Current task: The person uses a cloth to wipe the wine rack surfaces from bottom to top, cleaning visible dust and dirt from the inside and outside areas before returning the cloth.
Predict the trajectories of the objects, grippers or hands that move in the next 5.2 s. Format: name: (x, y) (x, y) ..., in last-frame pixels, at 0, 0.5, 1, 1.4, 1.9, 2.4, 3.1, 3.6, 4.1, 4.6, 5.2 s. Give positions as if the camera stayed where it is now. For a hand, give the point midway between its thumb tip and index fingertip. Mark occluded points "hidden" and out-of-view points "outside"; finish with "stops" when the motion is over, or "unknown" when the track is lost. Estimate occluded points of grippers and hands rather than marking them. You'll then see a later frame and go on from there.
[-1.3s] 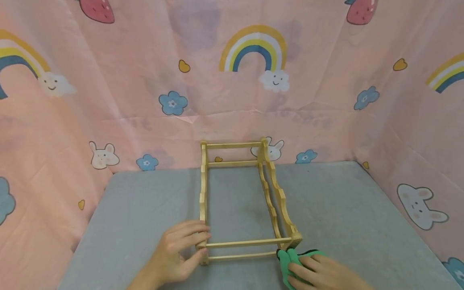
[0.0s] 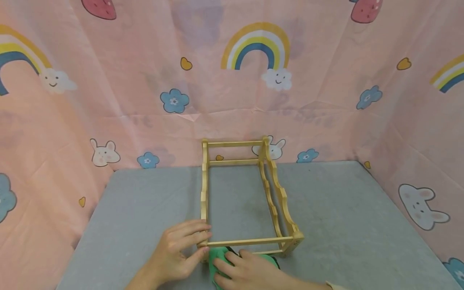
green cloth: (228, 262) (245, 262) (278, 262) (289, 260) (304, 254) (266, 253) (232, 254) (265, 254) (303, 248) (335, 227) (341, 216)
left hand: (219, 239) (219, 239) (219, 240) (220, 240) (220, 240) (219, 240) (218, 239) (219, 239) (222, 241) (272, 243) (308, 240)
right hand: (227, 281) (242, 281) (271, 280) (286, 284) (297, 275) (260, 274) (227, 272) (263, 270) (298, 272) (324, 225) (335, 208)

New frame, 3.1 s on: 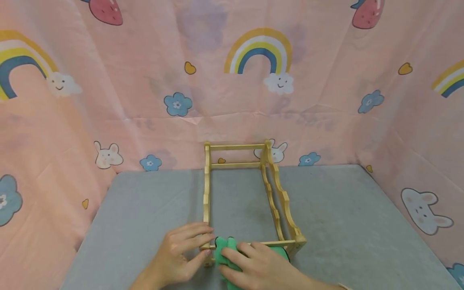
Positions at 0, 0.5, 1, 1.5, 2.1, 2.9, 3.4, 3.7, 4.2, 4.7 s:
green cloth: (235, 256) (268, 257) (306, 251) (337, 231) (343, 219) (343, 219) (353, 214) (364, 212) stops
wooden wine rack: (246, 204) (246, 204) (246, 204) (246, 204) (246, 204) (243, 207) (254, 217) (264, 214) (259, 208) (259, 205)
left hand: (221, 241) (222, 242) (224, 243) (275, 246) (311, 244) (297, 256) (305, 289) outside (244, 257) (224, 241)
right hand: (229, 275) (265, 273) (301, 275) (327, 228) (337, 211) (337, 211) (348, 205) (358, 203) (363, 201) (356, 198)

